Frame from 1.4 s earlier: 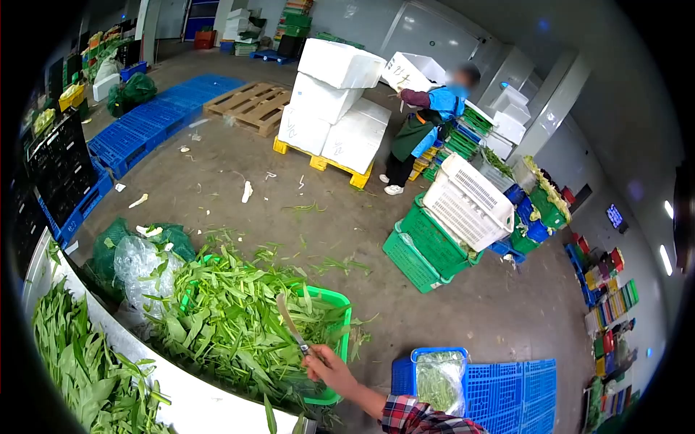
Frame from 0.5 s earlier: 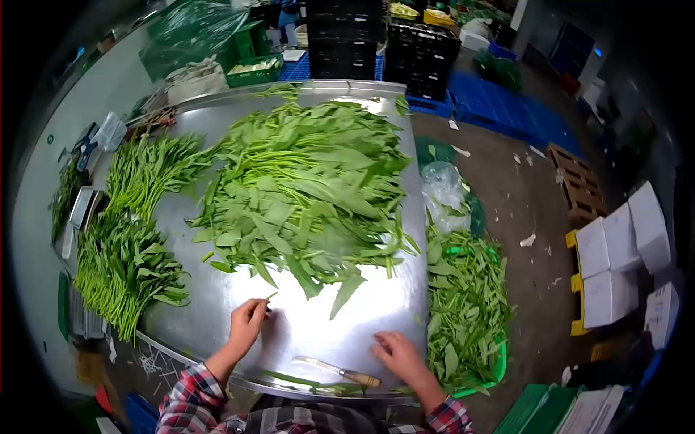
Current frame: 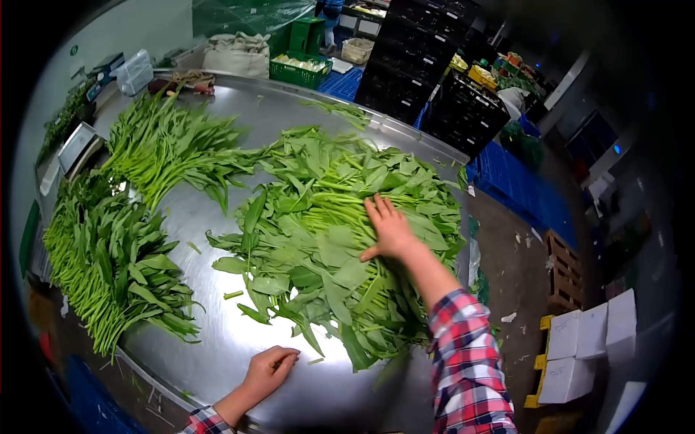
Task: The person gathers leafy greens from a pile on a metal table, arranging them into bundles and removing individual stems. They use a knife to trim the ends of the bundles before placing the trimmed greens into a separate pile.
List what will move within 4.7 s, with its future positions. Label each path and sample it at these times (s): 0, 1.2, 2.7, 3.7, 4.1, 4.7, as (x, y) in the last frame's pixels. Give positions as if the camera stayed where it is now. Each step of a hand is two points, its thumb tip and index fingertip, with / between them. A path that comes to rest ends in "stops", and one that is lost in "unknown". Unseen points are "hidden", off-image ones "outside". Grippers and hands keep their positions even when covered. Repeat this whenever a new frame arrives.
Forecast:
bunch of leafy greens: (380, 222) (365, 306) (311, 367) (344, 345) (338, 357) (245, 350)
left hand: (291, 357)/(294, 353) (395, 313)/(389, 287) (374, 418)/(366, 410) outside/(451, 364) outside/(385, 414) (265, 412)/(311, 401)
right hand: (369, 253)/(370, 202) (356, 312)/(348, 245) (397, 414)/(403, 411) (399, 424)/(399, 403) (401, 416)/(392, 402) (421, 403)/(420, 391)

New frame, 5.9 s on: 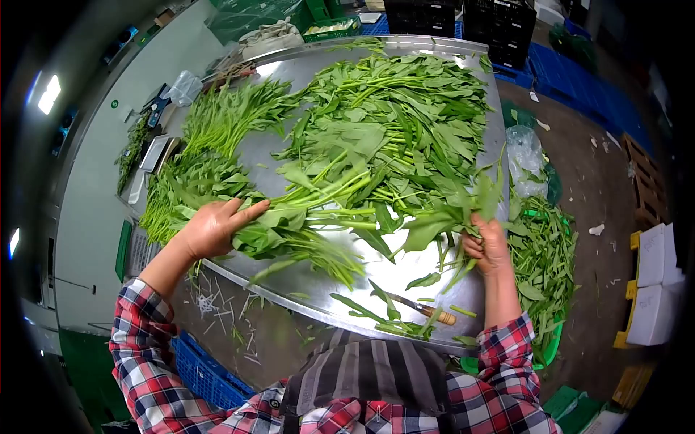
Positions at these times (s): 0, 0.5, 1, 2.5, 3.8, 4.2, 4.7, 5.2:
bunch of leafy greens: (277, 228) (303, 233) (317, 224) (306, 240) (310, 217) (307, 220) (307, 224) (304, 241)
left hand: (232, 233)/(267, 204) (255, 233)/(299, 203) (258, 226)/(300, 191) (275, 259)/(288, 226) (274, 251)/(292, 205) (256, 245)/(286, 211) (258, 248)/(292, 218) (266, 246)/(300, 231)
right hand: (460, 221)/(460, 215) (382, 208)/(379, 200) (372, 217)/(386, 217) (404, 169)/(396, 169) (369, 206)/(372, 203) (401, 194)/(405, 180) (386, 200)/(383, 193) (423, 218)/(427, 208)

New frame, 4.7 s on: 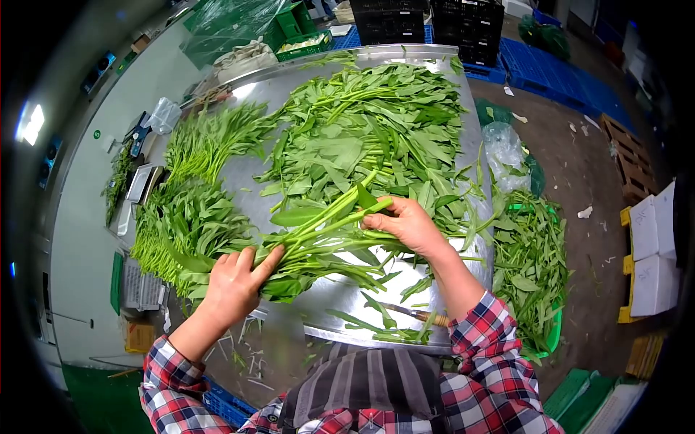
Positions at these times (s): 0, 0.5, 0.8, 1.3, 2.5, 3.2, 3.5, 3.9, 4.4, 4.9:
bunch of leafy greens: (295, 252) (295, 268) (293, 274) (271, 281) (302, 341) (321, 354) (322, 380) (273, 381) (281, 289) (309, 296)
left hand: (252, 278)/(280, 248) (259, 276)/(290, 260) (255, 277)/(288, 266) (247, 297)/(256, 260) (280, 366)/(308, 345) (298, 392)/(318, 364) (307, 412)/(326, 389) (250, 381)/(266, 377) (208, 235)/(211, 220) (295, 345)/(314, 347)
right hand: (369, 219)/(366, 213) (407, 233)/(410, 223) (423, 222)/(426, 203) (447, 178)/(438, 176) (366, 290)/(360, 285) (394, 294)/(396, 294) (400, 252)/(394, 231) (338, 397)/(320, 374) (311, 348)/(308, 345) (313, 357)/(312, 349)

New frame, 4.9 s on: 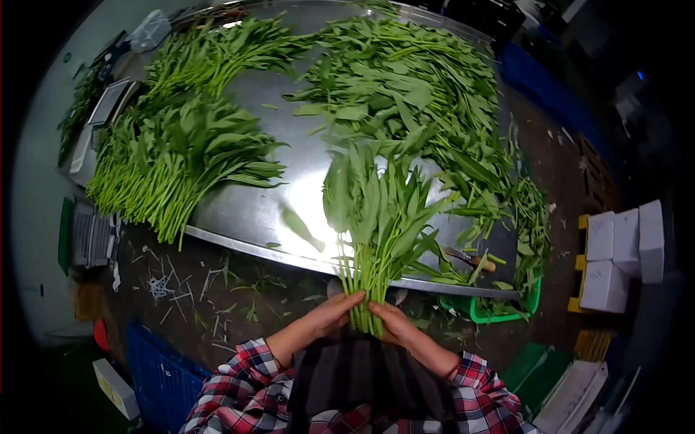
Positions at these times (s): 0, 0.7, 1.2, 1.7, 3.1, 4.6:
left hand: (362, 295)/(374, 295) (361, 312)/(371, 306) (347, 290)/(370, 294) (371, 310)/(379, 300) (367, 300)/(380, 302) (365, 307)/(378, 306)
right hand: (374, 309)/(364, 300) (371, 314)/(377, 309) (350, 282)/(357, 279) (389, 276)/(389, 277) (467, 299)/(449, 285) (377, 308)/(379, 299)

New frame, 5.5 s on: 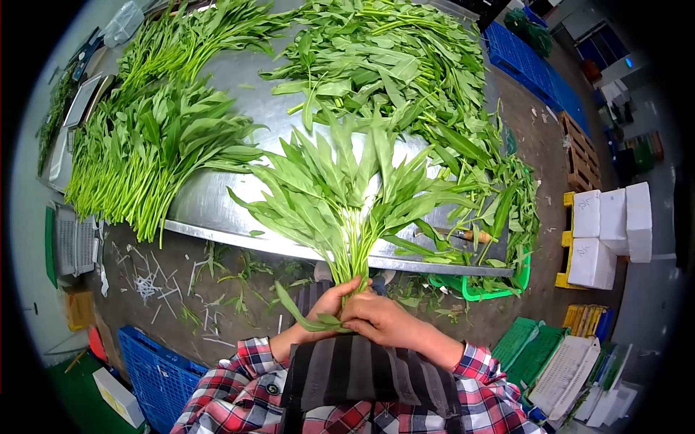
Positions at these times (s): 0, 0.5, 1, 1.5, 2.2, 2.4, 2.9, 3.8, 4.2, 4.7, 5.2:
bunch of leafy greens: (350, 212) (349, 215) (335, 227) (291, 125) (371, 225) (355, 214) (339, 197) (318, 161) (319, 163) outside (229, 37)
left hand: (355, 276)/(371, 284) (358, 278)/(369, 277) (353, 314)/(355, 307) (295, 234)/(292, 222) (305, 287)/(305, 255) (326, 296)/(316, 265) (358, 287)/(369, 280) (362, 255)/(357, 249) (352, 249)/(352, 245) (240, 54)/(235, 37) (207, 74)/(204, 69)
right hand: (348, 325)/(347, 321) (408, 351)/(407, 337) (399, 305)/(396, 290) (352, 320)/(347, 307) (315, 261)/(300, 254) (312, 274)/(298, 261) (343, 258)/(320, 262) (341, 197)/(344, 187) (363, 240)/(357, 231) (372, 201)/(362, 202) (348, 189)/(343, 193)

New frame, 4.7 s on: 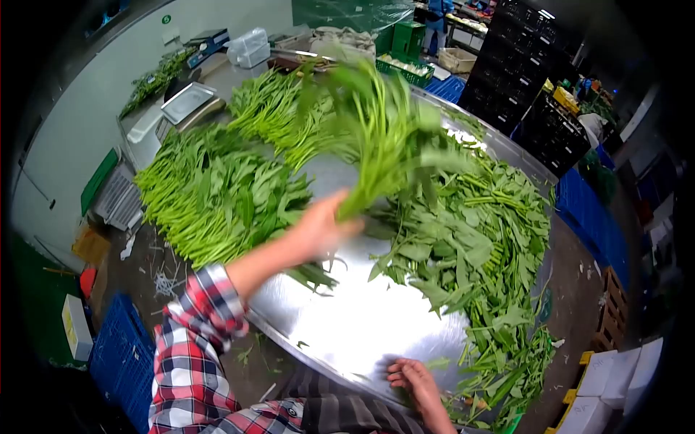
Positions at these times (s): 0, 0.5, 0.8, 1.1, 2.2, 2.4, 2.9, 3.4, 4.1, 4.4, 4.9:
bunch of leafy greens: (378, 141) (341, 139) (343, 137) (354, 136) stops
bunch of leafy greens: hidden hidden (500, 212) (500, 212) (500, 212) (502, 209) (519, 198) (519, 219) (616, 296) (567, 303) (454, 298)
left hand: (358, 228)/(358, 202) (311, 169)/(310, 162) (311, 171)/(313, 156) (371, 211)/(382, 187) (403, 308)/(403, 296) (400, 308)/(400, 297) (514, 242)/(509, 228) (533, 218)/(530, 211) (581, 331)/(591, 287) (566, 363)/(579, 317) (508, 326)/(501, 321)
right hand: (407, 366)/(399, 361) (392, 347)/(387, 345) (382, 363)/(379, 360) (435, 337)/(442, 329) (499, 215)/(504, 193) (497, 213)/(500, 194) (539, 212)/(536, 192) (533, 232)/(541, 203) (627, 279)/(653, 253) (605, 326)/(643, 290) (510, 382)/(528, 366)

